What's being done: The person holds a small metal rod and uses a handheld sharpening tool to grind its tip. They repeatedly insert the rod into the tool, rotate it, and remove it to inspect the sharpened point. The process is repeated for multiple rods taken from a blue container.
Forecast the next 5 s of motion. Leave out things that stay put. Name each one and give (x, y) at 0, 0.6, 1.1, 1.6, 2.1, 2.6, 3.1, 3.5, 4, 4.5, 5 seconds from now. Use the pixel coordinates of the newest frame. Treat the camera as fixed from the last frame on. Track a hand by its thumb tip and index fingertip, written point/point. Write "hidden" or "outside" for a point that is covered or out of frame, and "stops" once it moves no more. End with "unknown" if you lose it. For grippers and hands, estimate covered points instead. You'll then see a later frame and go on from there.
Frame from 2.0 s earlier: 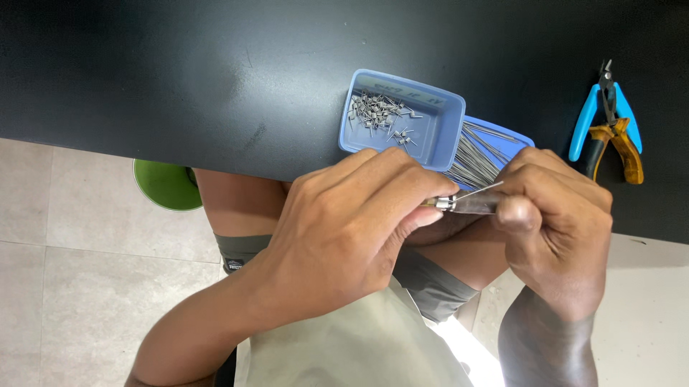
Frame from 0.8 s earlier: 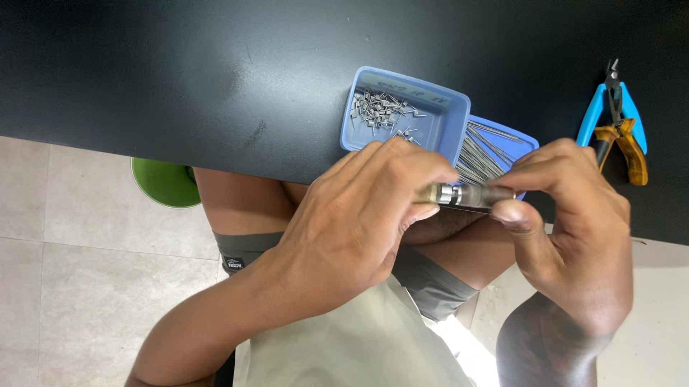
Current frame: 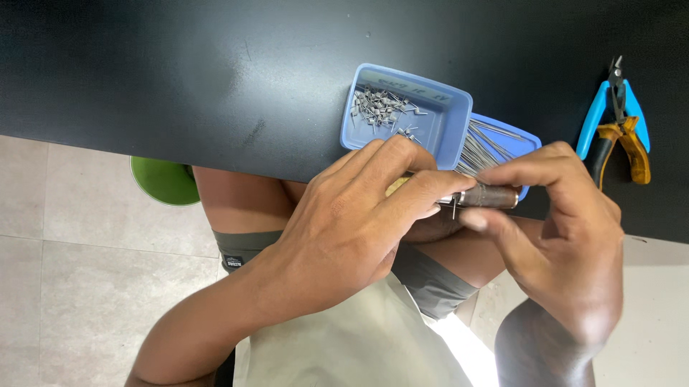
yellow-handled coiling mandrel: (407, 190) (384, 172) (333, 132) (404, 232) (400, 254) (404, 259) (398, 216) (397, 196) (409, 200) (426, 197) (425, 201)
dark cylindrical winding tool: (488, 196) (497, 204) hidden hidden hidden hidden (584, 106) (516, 198) (483, 206) (484, 195) (489, 200)
thin metal wire: (454, 207) (437, 185) hidden hidden hidden hidden hidden hidden hidden hidden hidden
thin metal wire: hidden hidden hidden (509, 156) (473, 243) (476, 234) (452, 189) (435, 138) (434, 160) (478, 186) (474, 214)
left hand: (424, 186)/(463, 178) (427, 154)/(376, 151) (361, 94)/(314, 112) (420, 232)/(422, 226) (430, 257)/(435, 257) (431, 279)/(446, 275) (430, 229)/(451, 227) (412, 197)/(440, 189) (418, 206)/(446, 183) (426, 185)/(442, 188) (415, 184)/(457, 184)
right hand: (473, 225)/(494, 165) (491, 213)/(508, 194) (490, 167)/(506, 163) (517, 169)/(529, 173) (478, 241)/(480, 242) (465, 247)/(472, 252) (511, 197)/(541, 117) (495, 215)/(532, 178) (481, 219)/(515, 203) (493, 216)/(506, 194) (492, 220)/(506, 190)

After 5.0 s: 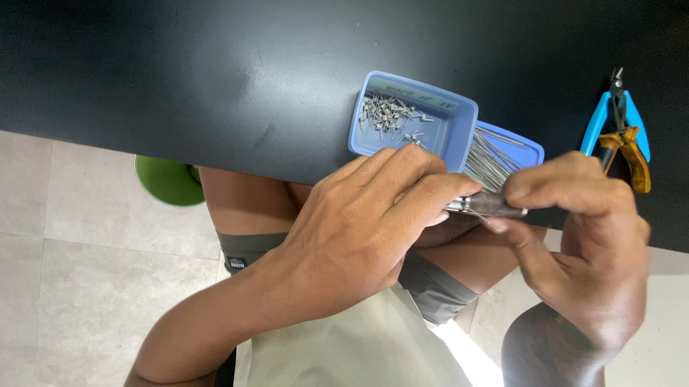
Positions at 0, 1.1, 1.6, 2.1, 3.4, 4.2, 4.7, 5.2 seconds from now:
yellow-handled coiling mandrel: (435, 203) (433, 202) (429, 201) (386, 161) (413, 250) (424, 273) (400, 209) (409, 209)
dark cylindrical winding tool: (495, 204) (493, 206) (495, 205) (559, 182) hidden hidden (512, 212) (475, 213)
thin metal wire: (481, 217) (465, 202) (466, 202) (437, 176) hidden hidden hidden hidden
thin metal wire: hidden hidden hidden hidden (482, 256) (480, 241) (439, 149) (435, 164)
left hand: (425, 187)/(466, 187) (422, 194)/(461, 194) (438, 199)/(450, 190) (420, 145)/(376, 146) (445, 257)/(446, 258) (442, 283)/(461, 286) (417, 214)/(441, 203) (422, 220)/(445, 199)
right hand: (498, 224)/(512, 195) (513, 217)/(508, 203) (479, 217)/(486, 201) (529, 202)/(560, 172) (497, 244)/(493, 246) (471, 254)/(466, 256) (490, 232)/(514, 190) (462, 236)/(507, 210)

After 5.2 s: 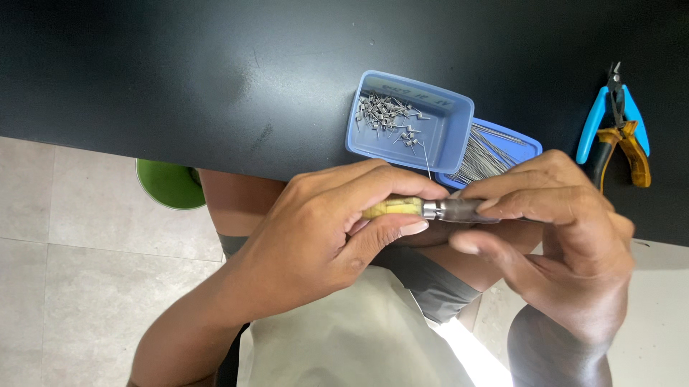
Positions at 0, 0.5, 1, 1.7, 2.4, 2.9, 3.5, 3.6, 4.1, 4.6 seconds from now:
yellow-handled coiling mandrel: (401, 207) (414, 203) (414, 200) (421, 200) (403, 190) (407, 186) (320, 119) (327, 131) (400, 228) (410, 256)
dark cylindrical winding tool: (468, 211) (478, 203) (480, 200) (488, 201) (481, 197) (478, 202) hidden hidden hidden hidden
thin metal wire: (427, 162) (473, 194) (447, 237) (457, 199) (446, 206) (457, 191) hidden hidden hidden hidden
thin metal wire: hidden hidden hidden hidden hidden hidden hidden hidden (503, 158) (481, 250)
left hand: (413, 217)/(436, 196) (428, 205)/(440, 192) (416, 185)/(452, 186) (426, 192)/(453, 189) (407, 182)/(452, 181) (427, 203)/(412, 177) (362, 93)/(314, 104) (363, 102)/(316, 114) (419, 238)/(422, 224) (436, 258)/(445, 261)
right hand: (456, 234)/(499, 207) (501, 214)/(489, 207) (487, 221)/(491, 192) (500, 210)/(501, 193) (483, 219)/(485, 183) (487, 203)/(475, 219) (528, 155)/(518, 145) (499, 167)/(510, 159) (510, 168)/(521, 168) (494, 241)/(496, 244)

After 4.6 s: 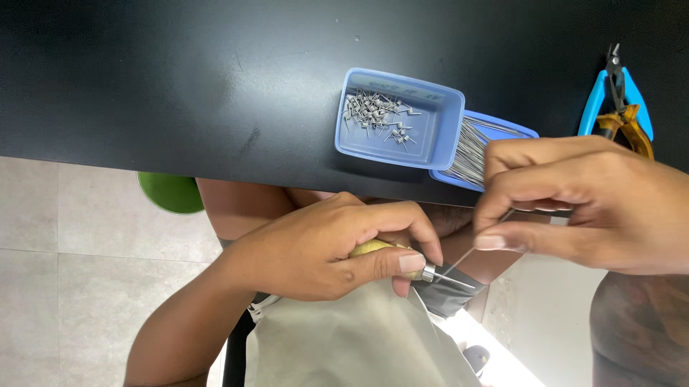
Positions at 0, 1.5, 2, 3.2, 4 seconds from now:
yellow-handled coiling mandrel: (397, 259) (399, 279) (368, 200) (400, 198) (389, 191)
dark cylindrical winding tool: hidden hidden (496, 201) (465, 191) (469, 192)
thin metal wire: (472, 249) (466, 240) (399, 136) (446, 180) (435, 222)
left hand: (421, 261)/(434, 262) (417, 292)/(445, 292) (384, 206)/(410, 192) (403, 185)/(418, 188) (398, 186)/(439, 181)
right hand: (484, 239)/(487, 242) (453, 257)/(464, 265) (480, 220)/(488, 175) (481, 217)/(480, 190) (490, 196)/(481, 199)

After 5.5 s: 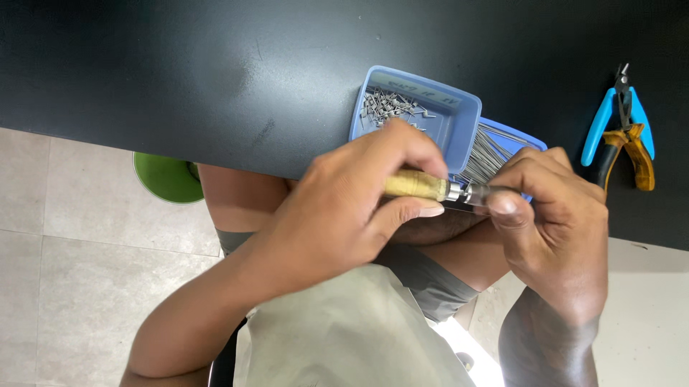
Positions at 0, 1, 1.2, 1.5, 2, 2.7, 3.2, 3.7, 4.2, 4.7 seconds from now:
yellow-handled coiling mandrel: (419, 186) (386, 202) (410, 231) (415, 253) (418, 282) (411, 287) (410, 284) (407, 249) (401, 215) (417, 212)
dark cylindrical winding tool: (491, 198) (573, 160) (586, 154) (568, 172) (526, 215) (516, 219) (526, 221) (518, 218) (512, 215) (484, 218)
thin metal wire: hidden hidden (513, 158) (499, 258) (471, 289) (462, 291) (473, 294) (475, 211) (436, 156) (443, 179)
left hand: (434, 199)/(435, 172) (410, 195)/(396, 177) (426, 243)/(435, 230) (445, 265)/(458, 257) (451, 283)/(461, 282) (447, 292)/(444, 290) (442, 309)/(470, 311) (446, 265)/(470, 268) (420, 222)/(441, 210) (432, 223)/(451, 199)
right hand: (494, 204)/(487, 208) (506, 169)/(518, 170) (520, 167)/(527, 167) (516, 249)/(516, 247) (490, 281)/(469, 280) (483, 281)/(457, 279) (492, 283)/(467, 283) (516, 238)/(523, 178) (505, 232)/(542, 201) (484, 239)/(521, 217)

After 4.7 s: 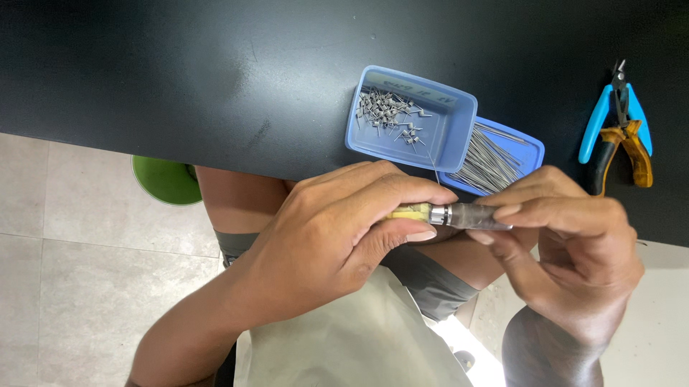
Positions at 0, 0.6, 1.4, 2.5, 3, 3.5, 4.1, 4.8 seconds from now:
yellow-handled coiling mandrel: (410, 212) (427, 206) (410, 192) (410, 193) (399, 181) (310, 117) (401, 239) (401, 261)
dark cylindrical winding tool: (479, 216) (485, 206) (484, 200) (491, 200) (490, 202) (540, 181) (593, 158) hidden
thin metal wire: (437, 177) (455, 205) (458, 227) (454, 211) (452, 196) hidden hidden hidden
thin metal wire: hidden hidden hidden hidden hidden hidden (517, 160) (466, 249)
left hand: (425, 222)/(445, 197) (425, 192)/(444, 197) (439, 193)/(464, 186) (431, 189)/(463, 187) (442, 179)/(389, 161) (337, 73)/(289, 97) (416, 247)/(431, 238) (428, 270)/(431, 269)
right hand: (480, 238)/(516, 215) (490, 231)/(508, 190) (494, 220)/(504, 199) (468, 219)/(495, 179) (482, 218)/(483, 206) (505, 166)/(515, 155) (521, 173)/(527, 173) (470, 245)/(489, 256)

